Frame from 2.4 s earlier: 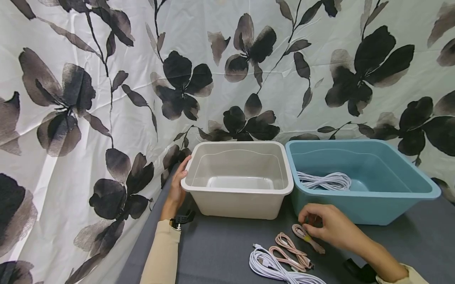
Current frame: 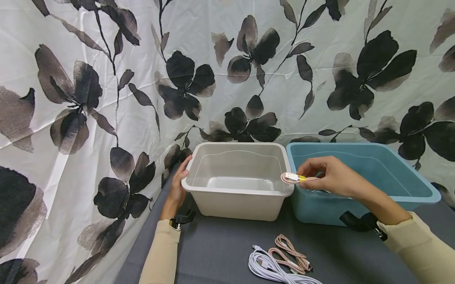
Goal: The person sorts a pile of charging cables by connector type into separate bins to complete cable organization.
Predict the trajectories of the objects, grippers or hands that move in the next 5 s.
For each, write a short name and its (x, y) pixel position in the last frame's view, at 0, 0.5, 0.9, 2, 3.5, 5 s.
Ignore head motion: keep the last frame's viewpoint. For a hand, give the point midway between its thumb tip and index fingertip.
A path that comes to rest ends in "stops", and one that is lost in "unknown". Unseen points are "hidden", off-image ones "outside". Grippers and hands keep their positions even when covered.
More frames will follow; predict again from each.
small pink cable with yellow tie: (297, 178) (282, 156) (266, 148) (241, 146) (247, 188) (247, 188)
right hand: (305, 182) (291, 160) (276, 150) (250, 149) (269, 161) (296, 249)

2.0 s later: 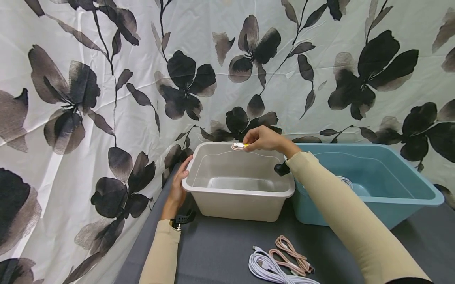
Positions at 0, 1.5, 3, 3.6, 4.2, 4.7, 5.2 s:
small pink cable with yellow tie: (242, 146) (247, 187) stops
pink bundled charging cable: (294, 253) (294, 253) (292, 250) (290, 249) (291, 245) (292, 237) (290, 229)
right hand: (251, 148) (270, 161) (297, 249) (297, 253) (298, 249) (298, 242) (295, 233)

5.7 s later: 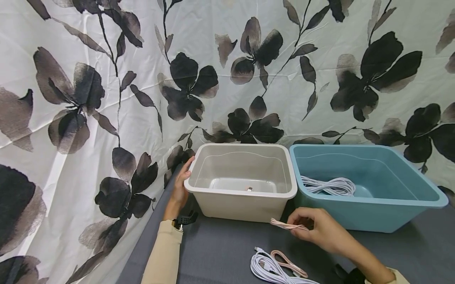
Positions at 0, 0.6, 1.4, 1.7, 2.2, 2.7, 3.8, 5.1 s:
pink bundled charging cable: (290, 226) (287, 209) (273, 160) (262, 151) (253, 144) (249, 145) (248, 186) (248, 186)
right hand: (295, 230) (292, 214) (281, 165) (270, 156) (261, 148) (258, 148) (264, 145) (307, 233)

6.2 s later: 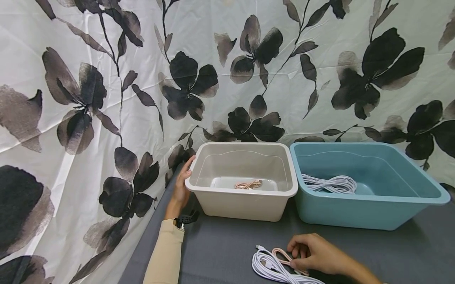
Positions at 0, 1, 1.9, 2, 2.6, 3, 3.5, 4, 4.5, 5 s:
pink looped charging cable: (290, 261) (291, 254) (292, 235) (292, 233) (289, 225) (286, 218) (281, 192) (271, 164) (262, 152) (256, 149)
right hand: (297, 260) (297, 257) (296, 238) (296, 237) (293, 228) (288, 220) (286, 193) (277, 167) (269, 154) (263, 151)

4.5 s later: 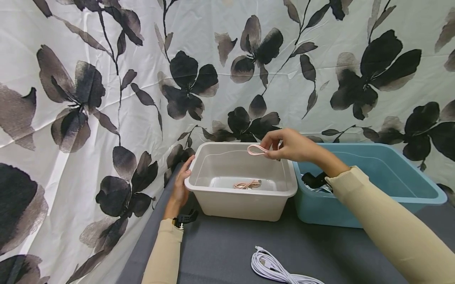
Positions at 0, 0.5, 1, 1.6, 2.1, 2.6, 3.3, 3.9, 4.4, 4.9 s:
right hand: (269, 153) (263, 150) (262, 153) (263, 148) (267, 149) (280, 176) (299, 236) (295, 267) (292, 277) (295, 282)

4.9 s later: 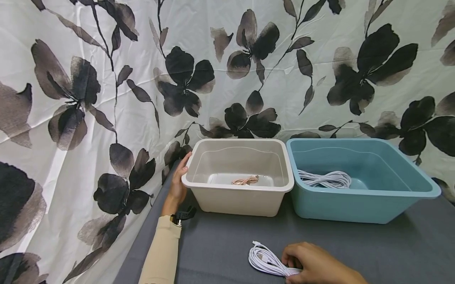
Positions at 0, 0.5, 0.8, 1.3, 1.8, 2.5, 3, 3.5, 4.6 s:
white coiled charging cable: (286, 271) (286, 269) (289, 263) (291, 259) (293, 252) (299, 231) (307, 219) (317, 202) (335, 155)
right hand: (291, 275) (293, 274) (295, 264) (295, 263) (296, 254) (304, 235) (311, 222) (322, 205) (345, 156)

